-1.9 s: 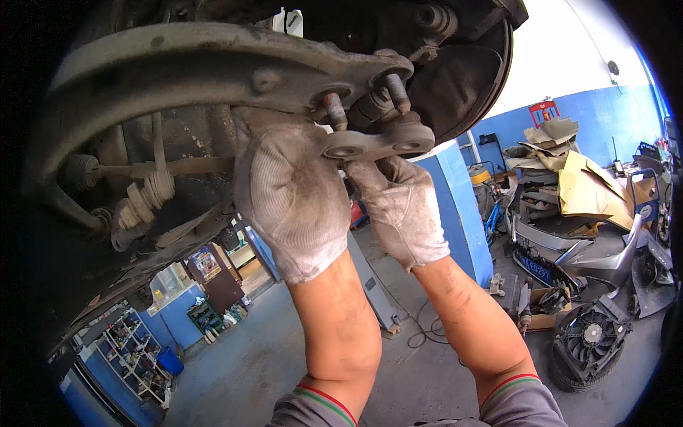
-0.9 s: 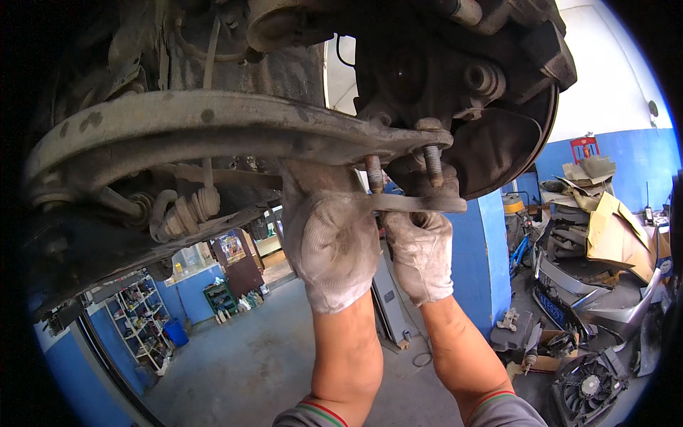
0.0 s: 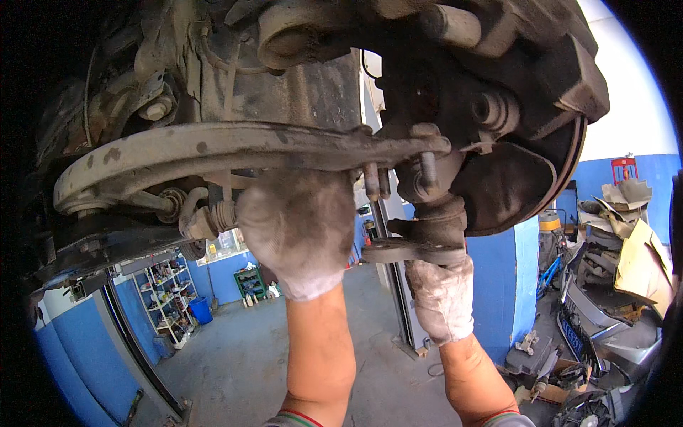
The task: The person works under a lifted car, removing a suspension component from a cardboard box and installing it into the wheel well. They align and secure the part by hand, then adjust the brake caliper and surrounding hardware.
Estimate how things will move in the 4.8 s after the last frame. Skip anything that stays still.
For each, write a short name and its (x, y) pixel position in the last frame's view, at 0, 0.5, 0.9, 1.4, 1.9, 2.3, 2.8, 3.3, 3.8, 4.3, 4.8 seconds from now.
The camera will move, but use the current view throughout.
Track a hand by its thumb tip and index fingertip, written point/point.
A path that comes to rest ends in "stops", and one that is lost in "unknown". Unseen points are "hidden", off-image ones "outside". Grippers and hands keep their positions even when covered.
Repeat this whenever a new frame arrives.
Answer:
curved metal lower control arm: (248, 146) (251, 145) (252, 155) (245, 154) (239, 170) (243, 153) (239, 156) (242, 153) (237, 150) (229, 139) (219, 141)
ball joint with mounting plate: (416, 250) (418, 249) (408, 249) (396, 254) (395, 260) (385, 255) (391, 254) (387, 255) (380, 262) (390, 250) (394, 253)
steering knuckle with brake disc: (480, 128) (478, 135) (472, 145) (471, 145) (475, 153) (462, 154) (466, 151) (470, 159) (464, 161) (470, 148) (468, 143)
small metal nut: hidden hidden hidden (414, 278) (411, 278) (405, 276) (404, 273) (404, 274) (400, 272) (409, 264) (414, 266)
left hand: (223, 193)/(267, 118) (186, 182)/(236, 88) (190, 179)/(246, 99) (188, 183)/(250, 98) (185, 201)/(262, 90) (203, 181)/(264, 92) (199, 189)/(259, 96) (202, 179)/(275, 98) (222, 179)/(266, 104) (296, 164)/(331, 135) (310, 173)/(347, 159)
right hand: (398, 258)/(398, 244) (416, 259)/(411, 245) (447, 227)/(406, 260) (468, 215)/(419, 227) (464, 219)/(420, 218) (462, 213)/(424, 222) (461, 211)/(423, 212) (475, 217)/(415, 199) (466, 210)/(418, 211) (477, 206)/(410, 192) (458, 228)/(417, 212)

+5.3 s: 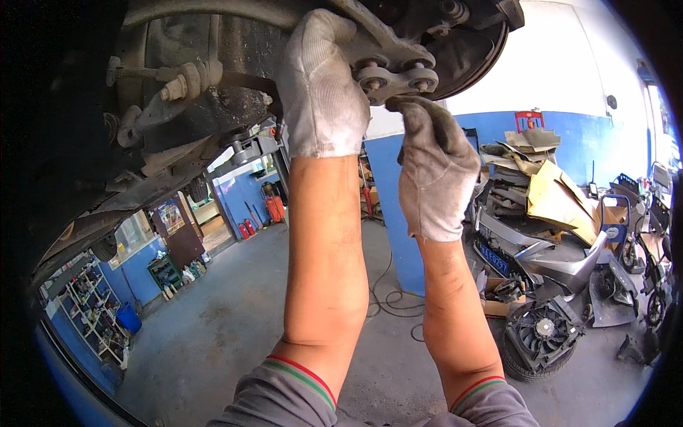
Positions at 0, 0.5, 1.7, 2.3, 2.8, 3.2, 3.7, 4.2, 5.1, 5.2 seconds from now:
curved metal lower control arm: (272, 11) (267, 6) (373, 37) (374, 29) (372, 31) (372, 30) (362, 27) (315, 15) outside outside
small metal nut: (383, 106) (372, 87) (369, 82) (370, 79) (365, 79) (370, 83) (370, 83) (370, 83) hidden hidden
left hand: (316, 23)/(343, 19) (341, 37)/(357, 32) (337, 13)/(370, 21) (341, 16)/(366, 17) (324, 8)/(353, 7) (336, 18)/(370, 26) (333, 31)/(353, 25) (294, 33)/(321, 9) (381, 92)/(394, 36) (389, 88)/(400, 40)
right hand: (392, 125)/(391, 100) (376, 105)/(405, 79) (354, 89)/(366, 66) (351, 85)/(361, 59) (356, 94)/(369, 85) (376, 95)/(380, 87) (367, 122)/(373, 128) (398, 388)/(391, 388) (409, 402)/(399, 409) (411, 401)/(401, 408)

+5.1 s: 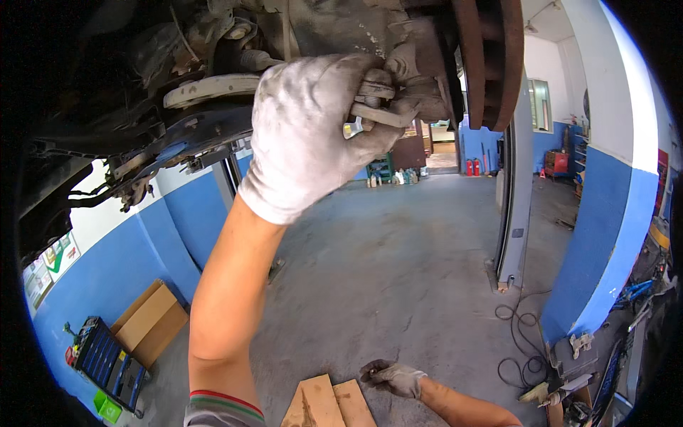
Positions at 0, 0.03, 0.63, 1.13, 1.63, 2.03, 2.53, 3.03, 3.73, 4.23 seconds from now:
curved metal lower control arm: (243, 85) (242, 86) (225, 87) (239, 84) (239, 84) (233, 85) (231, 85) (230, 85) (217, 87) (218, 87)
left hand: (381, 120)/(368, 57) (387, 118)/(373, 62) (304, 112)/(361, 62) (322, 122)/(364, 60) (320, 121)/(366, 65) (320, 126)/(366, 64) (326, 130)/(364, 66) (321, 138)/(357, 71) (321, 135)/(349, 67) (325, 130)/(356, 67)
right hand: (370, 376)/(362, 372) (371, 377)/(362, 373) (368, 225)/(366, 210) (355, 124)/(383, 124) (379, 128)/(357, 123) (388, 133)/(363, 128) (383, 133)/(361, 121) (335, 170)/(330, 159) (377, 139)/(384, 124) (377, 130)/(371, 104)

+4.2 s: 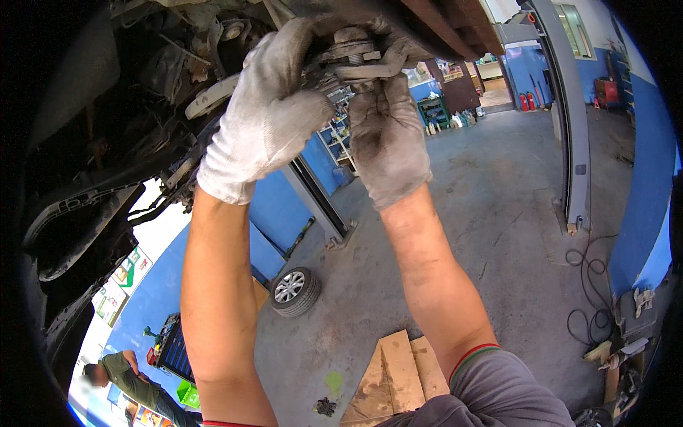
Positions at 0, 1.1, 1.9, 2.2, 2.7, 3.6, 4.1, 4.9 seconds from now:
curved metal lower control arm: (224, 90) (231, 85) (259, 71) (259, 71) hidden hidden hidden hidden
steering knuckle with brake disc: (427, 23) (427, 23) (427, 23) outside outside outside outside outside
left hand: (325, 99)/(335, 31) (329, 101)/(342, 33) (384, 121)/(357, 80) (417, 76)/(387, 42) (421, 67)/(397, 14) (382, 51)/(407, 41) (396, 48)/(399, 22) (392, 54)/(370, 9)
right hand: (387, 81)/(375, 58) (367, 82)/(355, 59) (380, 170)/(369, 152) (302, 110)/(253, 98) (237, 84)/(232, 49) (194, 61)/(219, 23) (189, 67)/(216, 11) (191, 74)/(224, 27)

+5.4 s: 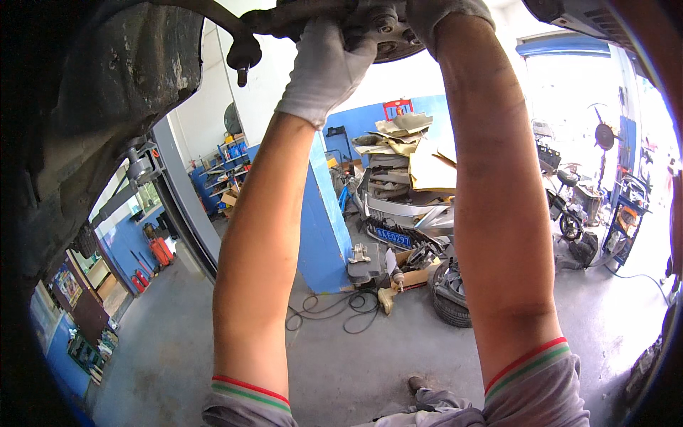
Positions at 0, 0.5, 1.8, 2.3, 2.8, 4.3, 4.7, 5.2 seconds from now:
left hand: (372, 37)/(344, 17) (368, 25)/(343, 1) (440, 147)/(427, 158) outside (357, 405)/(356, 411) (412, 329)/(414, 332) (438, 360)/(440, 364) outside

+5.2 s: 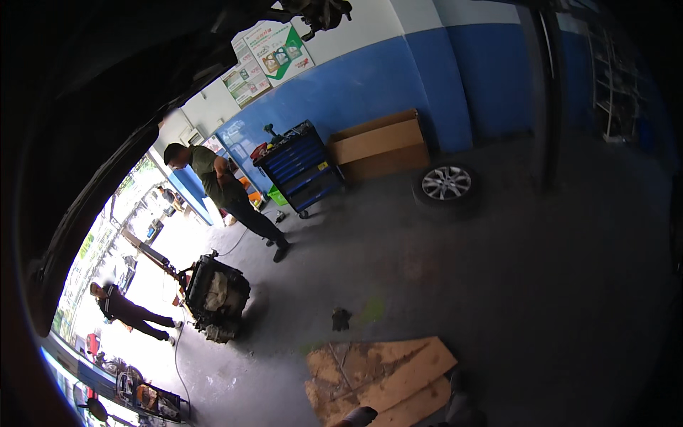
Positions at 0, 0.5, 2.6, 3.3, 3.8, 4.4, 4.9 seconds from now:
left hand: (375, 417)/(376, 416) (375, 296)/(375, 302) (307, 29)/(310, 29) (312, 26)/(316, 25) (312, 27)/(315, 24) (311, 31)/(301, 28) unknown
right hand: (515, 395)/(516, 397) (422, 119)/(419, 112) (314, 6)/(314, 1) outside outside (329, 1)/outside (410, 138)/(410, 137)

